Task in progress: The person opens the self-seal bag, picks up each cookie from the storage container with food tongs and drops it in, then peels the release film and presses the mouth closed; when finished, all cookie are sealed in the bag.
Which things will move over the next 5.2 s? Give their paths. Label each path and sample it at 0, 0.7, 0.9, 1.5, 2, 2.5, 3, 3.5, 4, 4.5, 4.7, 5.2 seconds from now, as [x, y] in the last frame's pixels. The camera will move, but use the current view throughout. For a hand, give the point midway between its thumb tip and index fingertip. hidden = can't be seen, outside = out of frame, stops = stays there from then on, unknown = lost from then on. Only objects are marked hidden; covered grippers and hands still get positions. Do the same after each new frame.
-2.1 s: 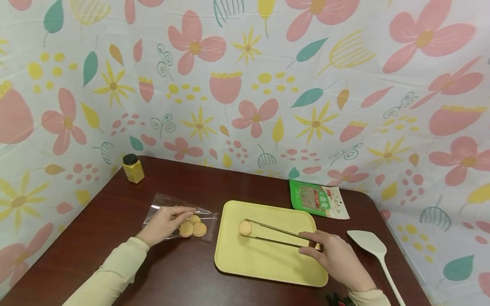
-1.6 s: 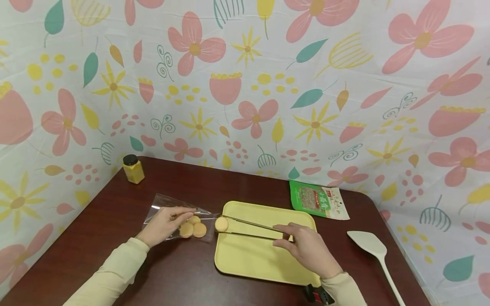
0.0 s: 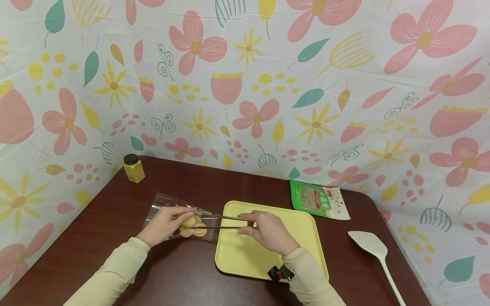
metal food tongs: [222, 222] [213, 221] [212, 221] [212, 221] [222, 224] [255, 225] [326, 209] [341, 230] [336, 245] stops
right hand: [245, 224] [236, 222] [235, 222] [235, 223] [247, 226] [279, 229] [340, 227] [362, 249] [357, 259] [357, 264] stops

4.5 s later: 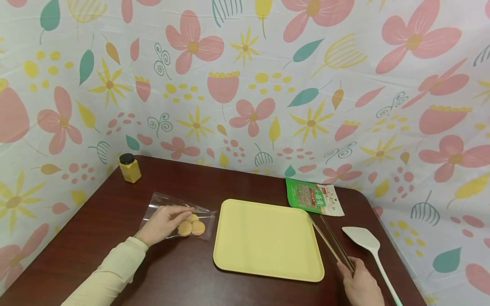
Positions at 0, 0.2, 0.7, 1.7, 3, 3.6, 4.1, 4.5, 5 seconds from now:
metal food tongs: [332, 242] [332, 242] [332, 243] [341, 248] [336, 252] [338, 261] stops
left hand: [200, 212] [200, 212] [200, 213] [200, 212] [198, 211] [195, 208] [191, 205] [191, 205] [191, 199]
right hand: [352, 258] [352, 259] [353, 261] [361, 268] [356, 271] [356, 252] [300, 228] [254, 218] [227, 212]

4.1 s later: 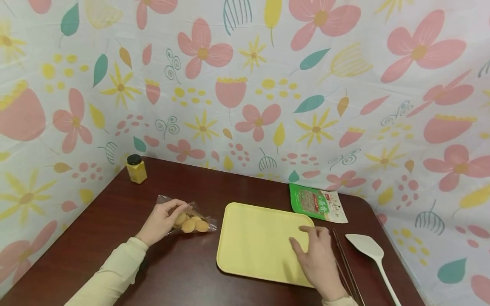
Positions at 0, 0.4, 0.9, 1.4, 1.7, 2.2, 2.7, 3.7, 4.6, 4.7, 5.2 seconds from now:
left hand: [196, 207] [196, 207] [197, 201] [197, 199] [196, 200] [188, 208] [187, 208] [200, 191] [187, 193] [186, 195] [192, 205]
right hand: [303, 233] [258, 222] [231, 215] [228, 211] [231, 206] [229, 194] [223, 186] [214, 200] [222, 206] [222, 208] [223, 197]

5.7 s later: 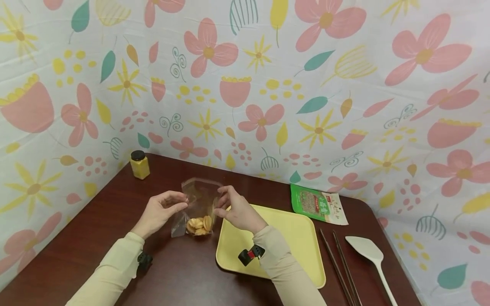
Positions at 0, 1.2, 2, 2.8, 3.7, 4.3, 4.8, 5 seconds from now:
left hand: [194, 202] [187, 198] [188, 195] [185, 190] [191, 190] stops
right hand: [224, 200] [229, 186] [230, 195] stops

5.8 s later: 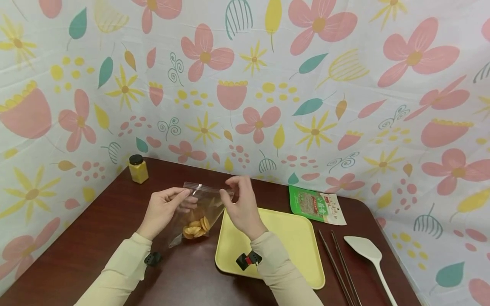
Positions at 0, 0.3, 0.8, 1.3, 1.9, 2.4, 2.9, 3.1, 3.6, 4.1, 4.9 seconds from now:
thin release film strip: hidden hidden hidden hidden hidden hidden [216, 184] [218, 185] [226, 187] [232, 188] [247, 188]
left hand: [199, 193] [203, 194] [207, 198] [209, 199] [211, 199] [210, 198] [206, 197] [206, 197] [203, 196] [200, 196] [196, 196]
right hand: [231, 188] [205, 195] [201, 194] [204, 194] [207, 192] [214, 186] [226, 179] [231, 177] [246, 175] [262, 171] [281, 169]

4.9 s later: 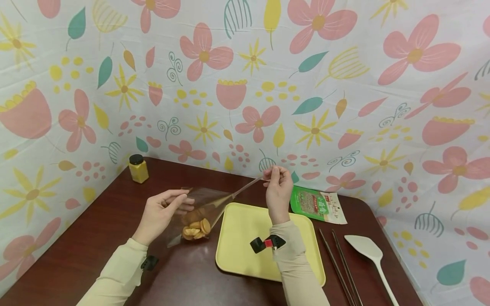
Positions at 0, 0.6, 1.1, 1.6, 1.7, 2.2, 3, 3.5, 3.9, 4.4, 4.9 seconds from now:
left hand: [196, 196] [194, 196] [193, 196] [191, 196] [191, 196] [190, 198] stops
right hand: [281, 168] [286, 169] [292, 170] [269, 178] [256, 182] [231, 200] [231, 194] [233, 196] stops

